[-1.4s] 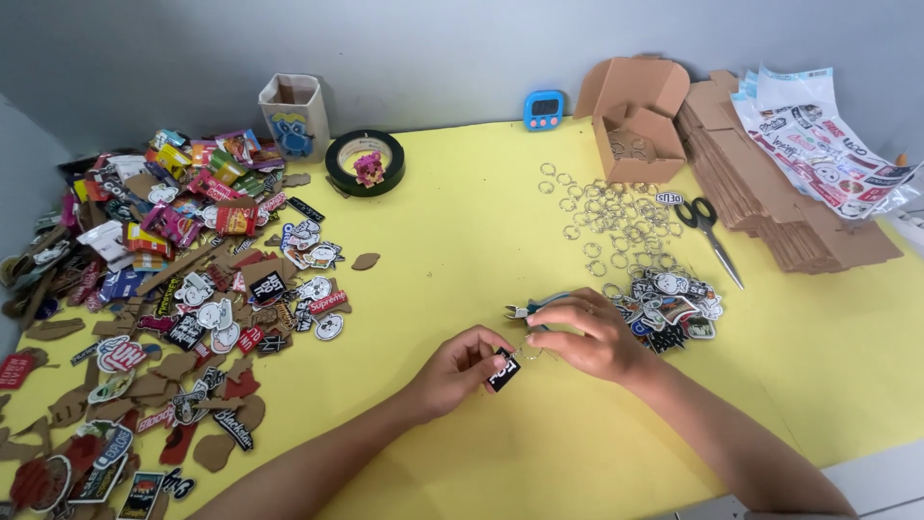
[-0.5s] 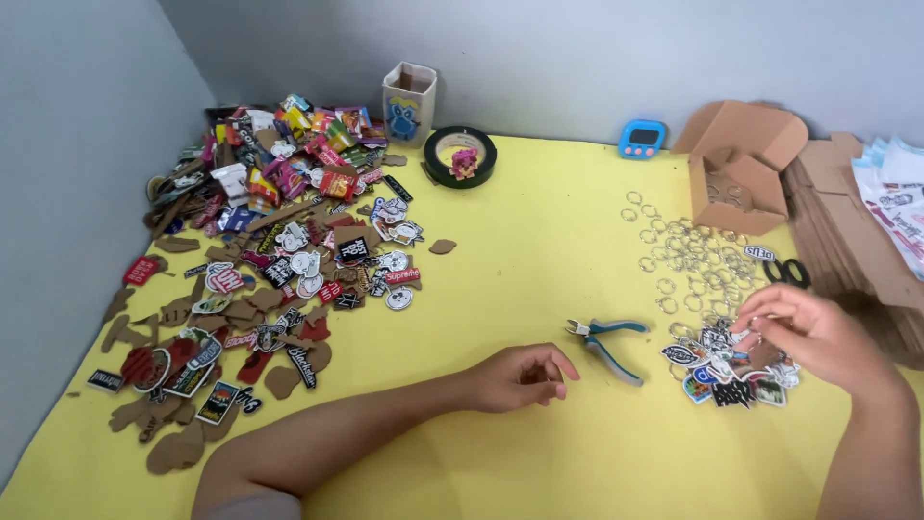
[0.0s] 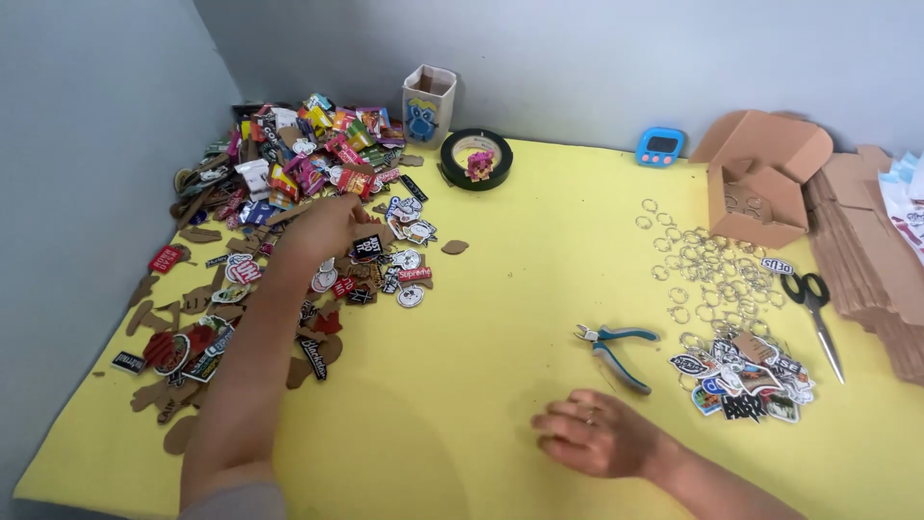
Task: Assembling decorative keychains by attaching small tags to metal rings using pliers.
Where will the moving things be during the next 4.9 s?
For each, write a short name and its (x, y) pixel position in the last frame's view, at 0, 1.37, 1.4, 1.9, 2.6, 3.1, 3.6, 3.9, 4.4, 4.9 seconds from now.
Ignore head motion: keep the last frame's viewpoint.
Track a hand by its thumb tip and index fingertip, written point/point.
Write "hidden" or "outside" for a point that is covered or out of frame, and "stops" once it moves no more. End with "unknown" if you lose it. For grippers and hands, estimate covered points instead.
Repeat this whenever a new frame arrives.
small pink tag with white lettering: hidden hidden hidden hidden hidden hidden hidden (388, 177) (470, 243) (578, 331)
left hand: (342, 234)/(361, 226) (350, 209)/(350, 207) (349, 207)/(348, 206) (341, 201)/(348, 183) (355, 231)/(355, 207) (334, 212)/(337, 213) (360, 231)/(362, 218) (375, 188)/(381, 169) (391, 170)/(385, 170) (567, 334)/(570, 325)
right hand: (546, 439)/(551, 442) (548, 422)/(545, 427) (549, 422)/(545, 426) (549, 421)/(546, 427) (549, 420)/(544, 424) (549, 419)/(545, 423) (550, 420)/(545, 424) (550, 420)/(544, 425) (557, 421)/(550, 424) (655, 353)/(648, 351)

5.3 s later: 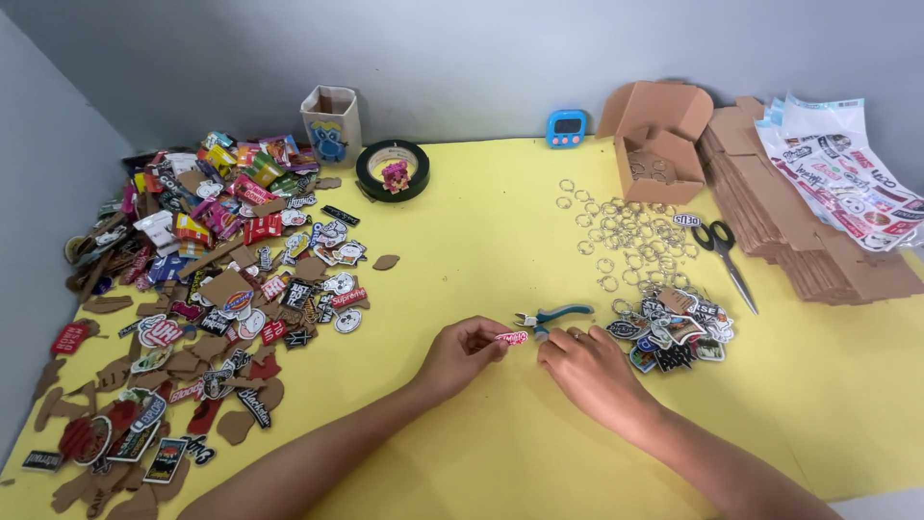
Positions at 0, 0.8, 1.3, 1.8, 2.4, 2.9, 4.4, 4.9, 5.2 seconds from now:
left hand: (510, 346)/(509, 331) (508, 346)/(504, 340) (508, 350)/(503, 343) (508, 350)/(502, 343) (507, 351)/(499, 347) (504, 352)/(496, 350) (508, 343)/(502, 337) (509, 353)/(503, 347) (503, 347)/(493, 334)
right hand: (544, 363)/(552, 362) (527, 344)/(527, 344) (523, 346)/(531, 350) (524, 349)/(532, 352) (524, 350)/(532, 360) (517, 351)/(528, 364) (522, 348)/(517, 347) (511, 354)/(512, 352) (523, 344)/(526, 343)

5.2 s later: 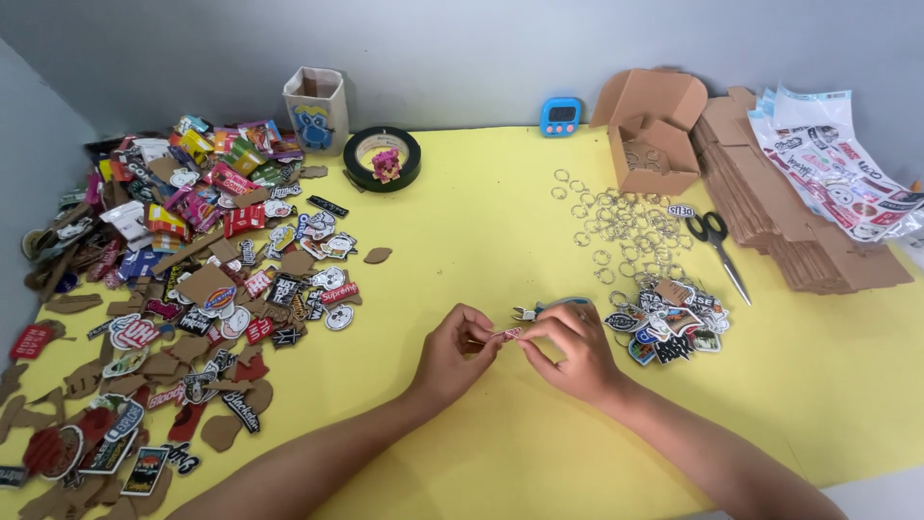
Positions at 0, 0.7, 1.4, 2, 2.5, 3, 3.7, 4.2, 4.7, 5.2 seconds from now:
thin metal pin: hidden hidden hidden hidden hidden hidden (567, 346) (504, 370) hidden hidden
left hand: (499, 344)/(489, 330) (505, 350)/(486, 327) (501, 348)/(483, 325) (505, 355)/(488, 330) (503, 351)/(484, 327) (503, 352)/(485, 330) (493, 337)/(478, 331) (489, 325)/(499, 319) (492, 334)/(496, 325) (495, 338)/(497, 331)
right hand: (521, 341)/(524, 340) (519, 336)/(521, 335) (504, 350)/(507, 349) (515, 342)/(520, 337) (510, 350)/(511, 343) (516, 344)/(517, 344) (551, 333)/(553, 335) (512, 368)/(518, 371) (527, 346)/(529, 349) (524, 344)/(525, 348)

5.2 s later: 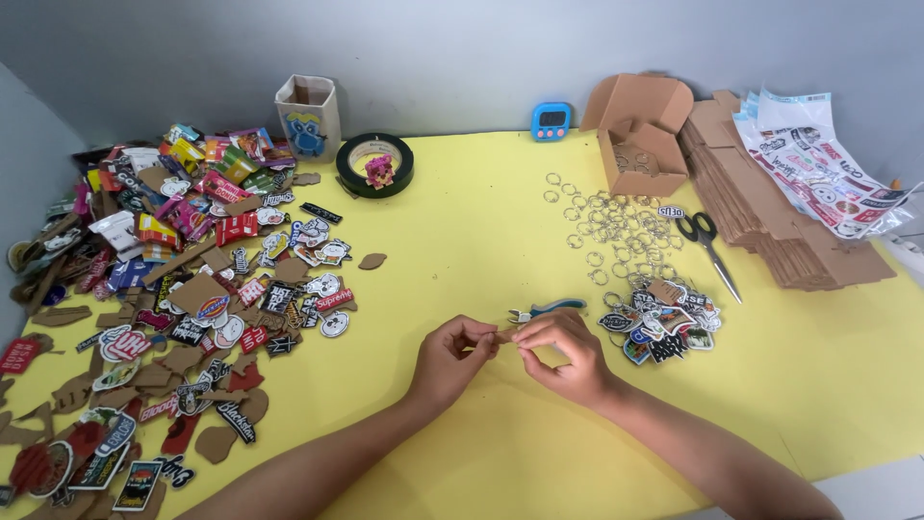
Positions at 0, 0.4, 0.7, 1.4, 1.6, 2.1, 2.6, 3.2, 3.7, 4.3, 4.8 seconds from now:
thin metal pin: hidden hidden hidden hidden hidden hidden (499, 379) (538, 322) (560, 289) (554, 281) (554, 281)
right hand: (521, 346)/(522, 349) (518, 347)/(519, 348) (519, 342)/(523, 342) (514, 339)/(519, 334) (510, 350)/(513, 345) (511, 349)/(512, 346) (508, 377)/(512, 379) (523, 359)/(524, 356) (561, 287)/(557, 282) (646, 255)/(643, 245) (641, 246)/(644, 242)

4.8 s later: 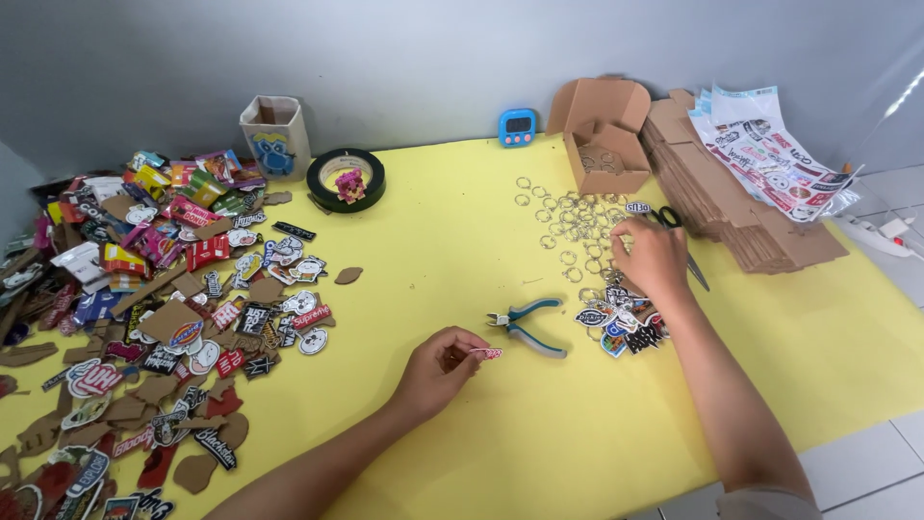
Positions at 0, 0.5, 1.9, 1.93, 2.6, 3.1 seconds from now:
metal key ring with chain: hidden (555, 279) (491, 343) (491, 343) (480, 339) (477, 341)
left hand: (481, 358)/(484, 350) (484, 364)/(476, 357) (487, 357)/(483, 352) (486, 357)/(483, 351) (475, 343)/(474, 333) (474, 344)/(469, 338)
right hand: (612, 241)/(615, 236) (562, 278)/(559, 275) (507, 345)/(501, 345) (508, 345)/(502, 346) (509, 339)/(502, 329) (523, 334)/(520, 302)

